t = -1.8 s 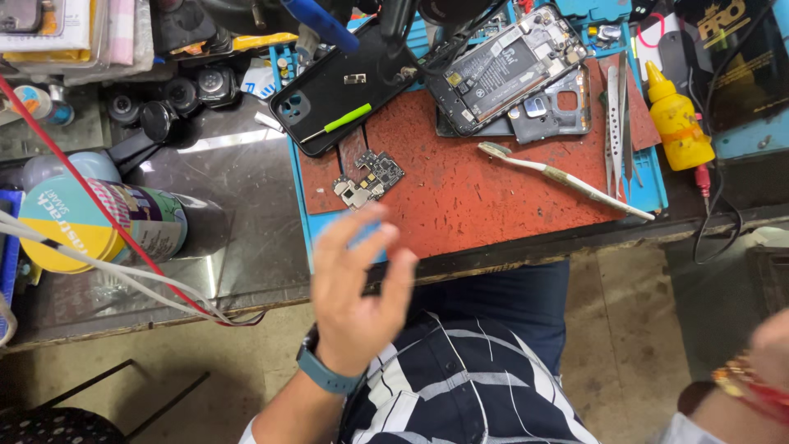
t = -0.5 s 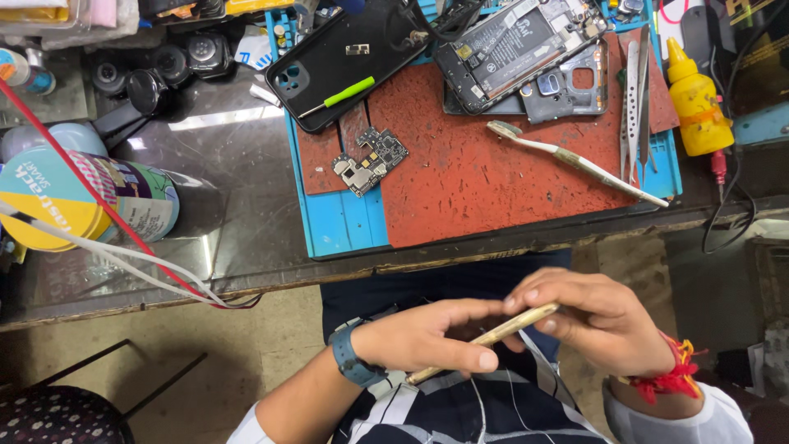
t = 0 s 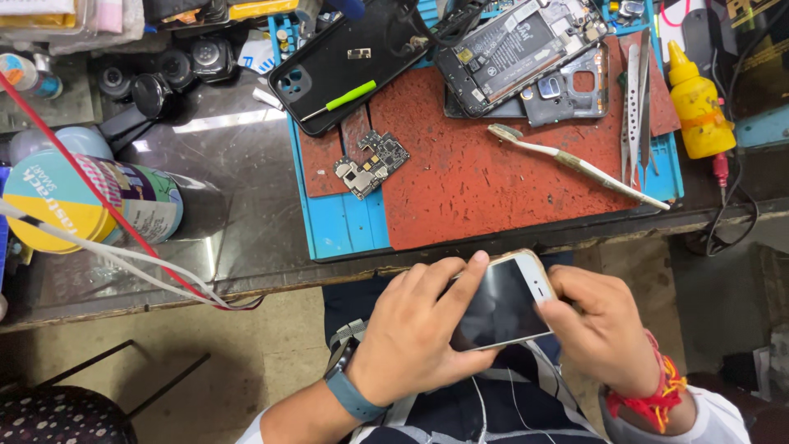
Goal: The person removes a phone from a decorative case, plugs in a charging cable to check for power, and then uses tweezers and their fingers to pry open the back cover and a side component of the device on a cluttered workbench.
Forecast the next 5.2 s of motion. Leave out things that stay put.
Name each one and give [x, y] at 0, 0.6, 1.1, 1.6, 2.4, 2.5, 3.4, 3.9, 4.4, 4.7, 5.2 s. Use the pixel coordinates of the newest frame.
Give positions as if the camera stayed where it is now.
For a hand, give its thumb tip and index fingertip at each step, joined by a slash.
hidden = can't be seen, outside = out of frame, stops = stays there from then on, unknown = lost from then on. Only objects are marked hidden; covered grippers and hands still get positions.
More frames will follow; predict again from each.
white smartphone with decorated back: [475, 308] [486, 304] [463, 316] [462, 313] [468, 300] [469, 297] [443, 258] [446, 251] [447, 261] [436, 242] [440, 239]
clear phone case: [478, 308] [488, 302] [464, 317] [462, 315] [498, 317] [506, 324] [550, 386] [642, 364] [695, 115] [679, 92] [671, 105]
left hand: [489, 352]/[481, 251] [499, 350]/[486, 250] [447, 326]/[500, 301] [455, 318]/[504, 286] [449, 298]/[511, 270] [451, 291]/[510, 258] [413, 252]/[462, 199] [465, 276]/[440, 187] [461, 252]/[446, 203] [446, 228]/[433, 182] [456, 228]/[436, 177]
right hand: [544, 296]/[553, 303] [569, 280]/[544, 304] [517, 304]/[526, 239] [518, 292]/[523, 249] [543, 298]/[572, 270] [551, 313]/[585, 281] [666, 398]/[642, 391] [706, 364]/[694, 362] [718, 193]/[707, 169] [712, 192]/[681, 150] [591, 193]/[599, 180]

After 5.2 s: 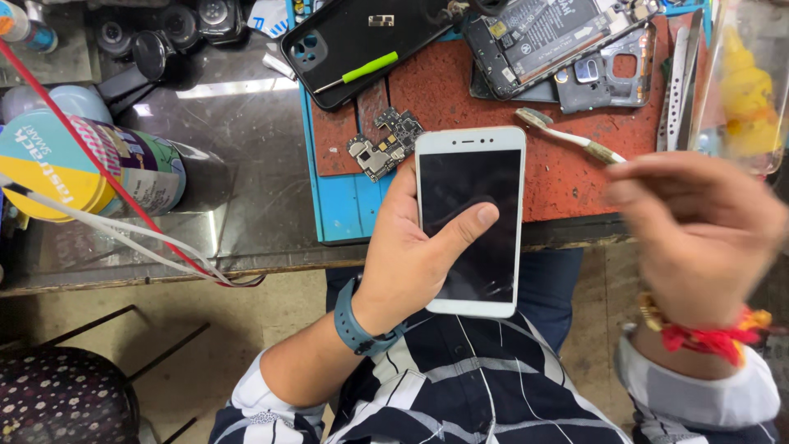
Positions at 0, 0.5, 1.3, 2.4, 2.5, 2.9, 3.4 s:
white smartphone with decorated back: [470, 222] [478, 212] [479, 215] [487, 214] [489, 215] [495, 212] [504, 214]
left hand: [489, 211]/[469, 155] [496, 211]/[465, 141] [503, 212]/[468, 177] [487, 251]/[446, 136] [494, 251]/[444, 137] [512, 247]/[443, 131] [537, 263]/[445, 137]
right hand: [632, 182]/[642, 169] [532, 181]/[520, 159] [527, 187]/[516, 172] [524, 194]/[514, 160] [524, 193]/[513, 162] [531, 197]/[513, 167] [552, 240]/[497, 184]

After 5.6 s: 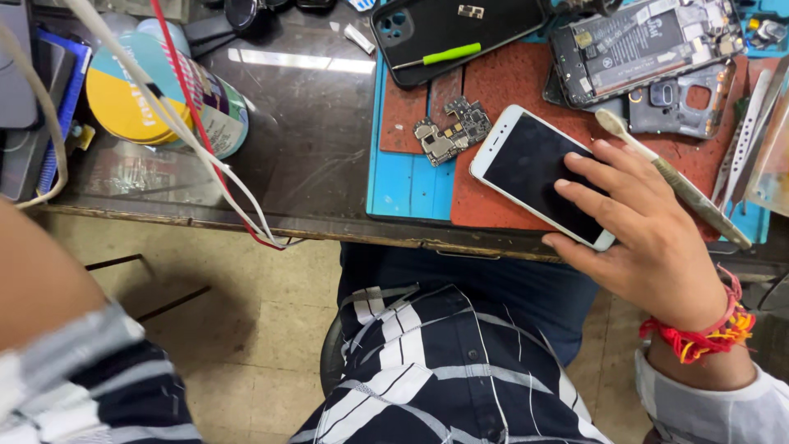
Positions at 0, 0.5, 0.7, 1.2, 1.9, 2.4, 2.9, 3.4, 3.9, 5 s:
white smartphone with decorated back: [555, 176] [557, 176] [557, 176] [557, 176] [563, 179] [563, 141] [524, 180] [523, 177] [519, 170] [508, 135]
wavy white wire with ejector pin: hidden [370, 314] [347, 234] [369, 194] [359, 256] [377, 143] [347, 118] [340, 126] [340, 121] hidden
left hand: [55, 248]/[60, 241] [394, 345]/[404, 334] [469, 340]/[477, 333] [491, 291]/[512, 267] [528, 206]/[569, 140] [537, 175]/[530, 136] [509, 183]/[528, 157] [511, 181]/[528, 163] [512, 180]/[521, 148] [517, 166]/[506, 132]
right hand: [553, 241]/[562, 185] [473, 354]/[499, 339] [486, 346]/[490, 333] [525, 314]/[539, 304] [571, 419]/[560, 394] [626, 279]/[613, 265] [575, 241]/[576, 231] [568, 251]/[573, 240] [559, 240]/[575, 227] [554, 209]/[549, 177]

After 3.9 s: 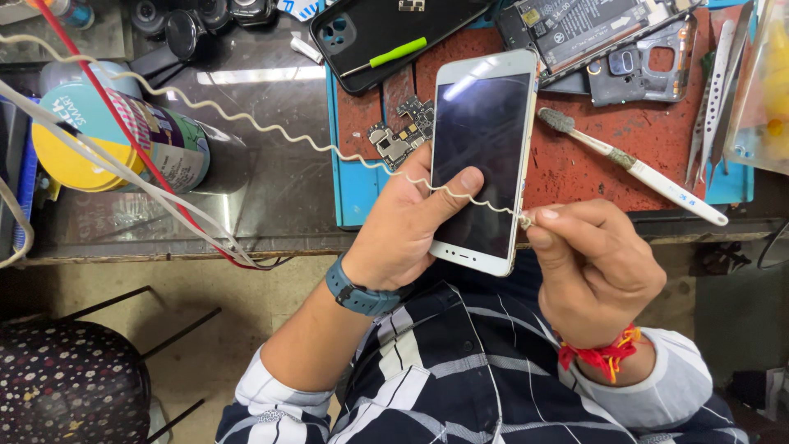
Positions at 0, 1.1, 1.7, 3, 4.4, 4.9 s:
white smartphone with decorated back: [482, 163] [464, 129] [465, 129] [464, 129] [467, 172] [467, 172]
white charging cable with black tape: hidden hidden hidden hidden [169, 197] [256, 300]
left hand: [474, 174]/[483, 139] [478, 159]/[464, 126] [476, 157]/[461, 129] [466, 147]/[461, 120] [214, 225]/[182, 232] [311, 326]/[302, 309]
right hand: [533, 228]/[546, 213] [527, 195]/[519, 163] [519, 186]/[505, 169] [609, 146]/[592, 124] unknown

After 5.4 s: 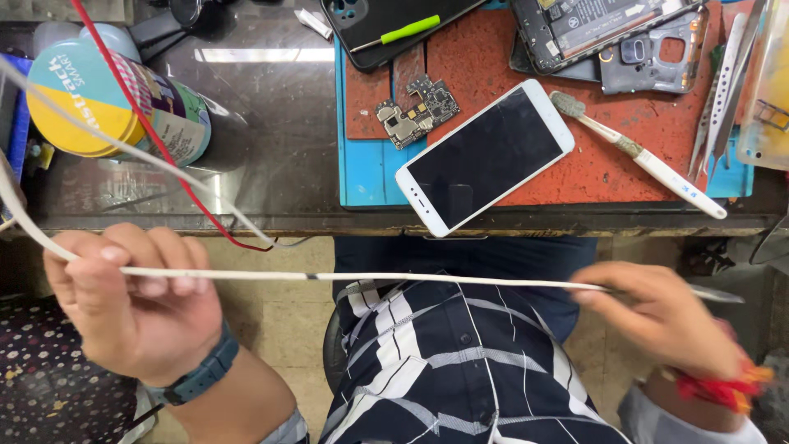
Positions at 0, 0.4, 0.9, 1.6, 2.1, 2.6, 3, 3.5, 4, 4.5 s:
white charging cable with black tape: [357, 276] [400, 254] [500, 275] [478, 250] [402, 242] [271, 151] stops
white charging cable: hidden hidden hidden hidden [233, 182] [328, 343] [372, 368] [359, 298] [519, 341] [519, 313]
left hand: [99, 278]/[133, 277] [100, 213]/[107, 226] [508, 204]/[486, 110] [467, 194]/[452, 147] [268, 209]/[254, 209] [343, 368]/[360, 349] [132, 356]/[149, 340] [487, 437]/[539, 369] [493, 345]/[494, 338] [516, 259]/[514, 187]
right hand: [582, 304]/[574, 289] [734, 316]/[717, 307] [615, 282]/[588, 278] [543, 274]/[528, 260] [525, 275]/[514, 255] [497, 377]/[466, 327] [762, 355]/[747, 342] [621, 346]/[605, 323] [625, 351]/[604, 327] [770, 424]/[727, 389]

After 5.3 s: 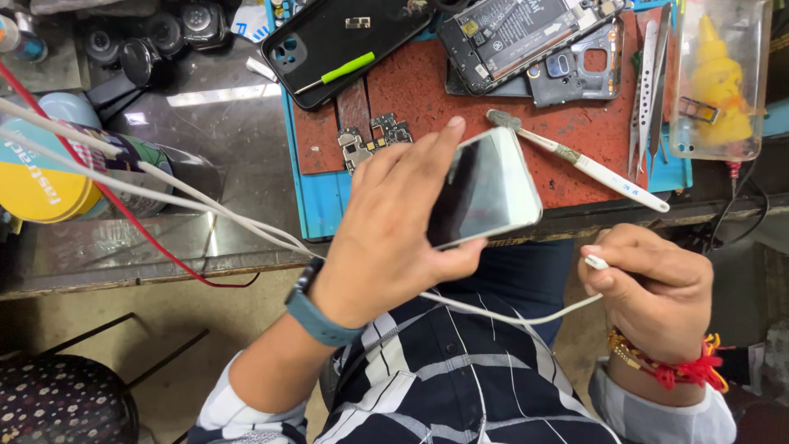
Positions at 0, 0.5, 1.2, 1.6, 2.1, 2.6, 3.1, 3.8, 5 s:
white smartphone with decorated back: [459, 191] [418, 239] [427, 256] [428, 256] [436, 237] [443, 231] [442, 221] [435, 209] [434, 205]
white charging cable: [481, 311] [530, 291] [491, 366] [491, 367] [490, 361] [490, 350] [491, 345] [477, 330] [432, 307]
left hand: [474, 247]/[454, 122] [435, 300]/[411, 146] [437, 319]/[411, 158] [437, 307]/[421, 159] [444, 283]/[449, 158] [449, 279]/[467, 161] [447, 270]/[488, 168] [453, 257]/[489, 148] [369, 257]/[345, 178]
right hand: [595, 278]/[595, 256] [562, 274]/[572, 238] [564, 276]/[560, 261] [554, 283]/[542, 274] [555, 272]/[550, 265] [563, 258]/[555, 253] [546, 251]/[542, 240] [531, 219]/[529, 210] [495, 249]/[497, 217]

